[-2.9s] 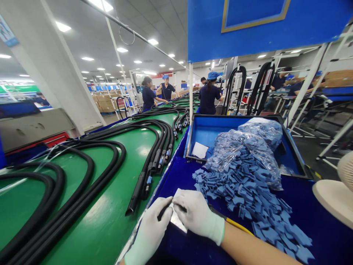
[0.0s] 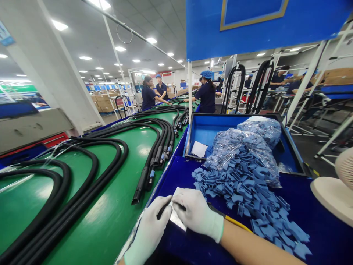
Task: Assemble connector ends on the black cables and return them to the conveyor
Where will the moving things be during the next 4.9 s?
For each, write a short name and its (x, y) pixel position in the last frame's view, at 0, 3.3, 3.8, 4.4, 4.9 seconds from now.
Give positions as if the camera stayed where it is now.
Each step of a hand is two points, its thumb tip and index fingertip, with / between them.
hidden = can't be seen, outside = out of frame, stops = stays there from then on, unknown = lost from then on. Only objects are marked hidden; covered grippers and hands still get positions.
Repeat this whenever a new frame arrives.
black corrugated hose with connector: hidden (64, 258) (63, 216) (126, 236) (133, 237)
left hand: (169, 205)/(173, 198) (107, 256)/(108, 237) (74, 218)/(87, 212) outside (172, 252)/(174, 239)
right hand: (175, 203)/(178, 209) (173, 215)/(173, 211) outside/(123, 251) outside (235, 242)/(237, 242)

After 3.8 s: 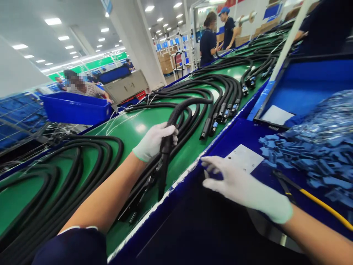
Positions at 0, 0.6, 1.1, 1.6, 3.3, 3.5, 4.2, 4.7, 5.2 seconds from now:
black corrugated hose with connector: (170, 127) (233, 153) (225, 158) (238, 145) (236, 145) (242, 148) (260, 168) (261, 144) (257, 80)
yellow-handled cutting pliers: (301, 193) (301, 193) (295, 186) (270, 180) (288, 186) (315, 185) (352, 229) stops
left hand: (177, 128)/(179, 131) (221, 191)/(232, 201) (238, 176)/(238, 171) (257, 162)/(253, 157) (278, 159)/(271, 151) (279, 160)/(274, 149) (278, 196)/(300, 198) (247, 177)/(248, 178) (259, 121)/(255, 117)
right hand: (205, 181)/(201, 160) (246, 216)/(241, 213) (310, 205)/(314, 206) (288, 211)/(263, 174) (300, 208)/(291, 186) (292, 215)/(293, 184) (284, 215)/(288, 188) (284, 212)/(294, 192) (272, 159)/(271, 155)

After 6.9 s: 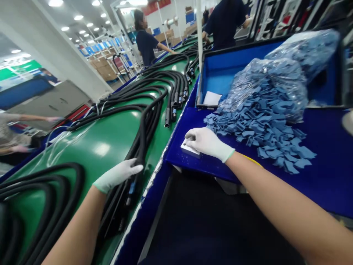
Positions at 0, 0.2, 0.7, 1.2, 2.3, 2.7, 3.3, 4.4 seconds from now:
black corrugated hose with connector: (142, 147) (136, 157) (145, 159) (145, 159) hidden hidden hidden hidden
black corrugated hose with connector: hidden hidden hidden (138, 143) (156, 146) (157, 142) (160, 140) (166, 151)
yellow-handled cutting pliers: (251, 161) (251, 161) (251, 161) (251, 161) (214, 157) (212, 156) (212, 151) (246, 155)
small blue plastic clip: (132, 188) (127, 200) (131, 199) (131, 199) hidden hidden hidden hidden
left hand: (143, 164)/(143, 163) (134, 174)/(131, 165) unknown
right hand: (188, 143)/(186, 139) (187, 142)/(185, 140) (175, 169)/(169, 163) (187, 195)/(177, 182) (217, 167)/(204, 167) (213, 163)/(212, 164) (213, 159)/(213, 160) (223, 180)/(219, 145)

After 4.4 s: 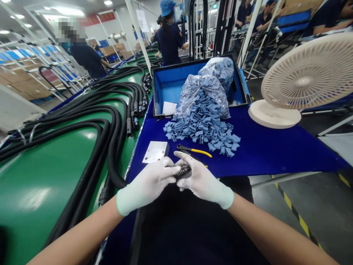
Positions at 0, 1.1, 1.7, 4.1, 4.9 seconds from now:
black corrugated hose with connector: (116, 177) (86, 123) (112, 105) (100, 179) hidden
black corrugated hose with connector: hidden hidden hidden (17, 188) (100, 182)
small blue plastic clip: hidden hidden (176, 148) (72, 251) hidden
left hand: (174, 175)/(184, 175) (126, 138)/(126, 135) (138, 130)/(136, 126) (42, 188)/(47, 185) (144, 178)/(146, 169)
right hand: (181, 185)/(174, 153) (199, 140)/(202, 139) (180, 150)/(174, 146) unknown

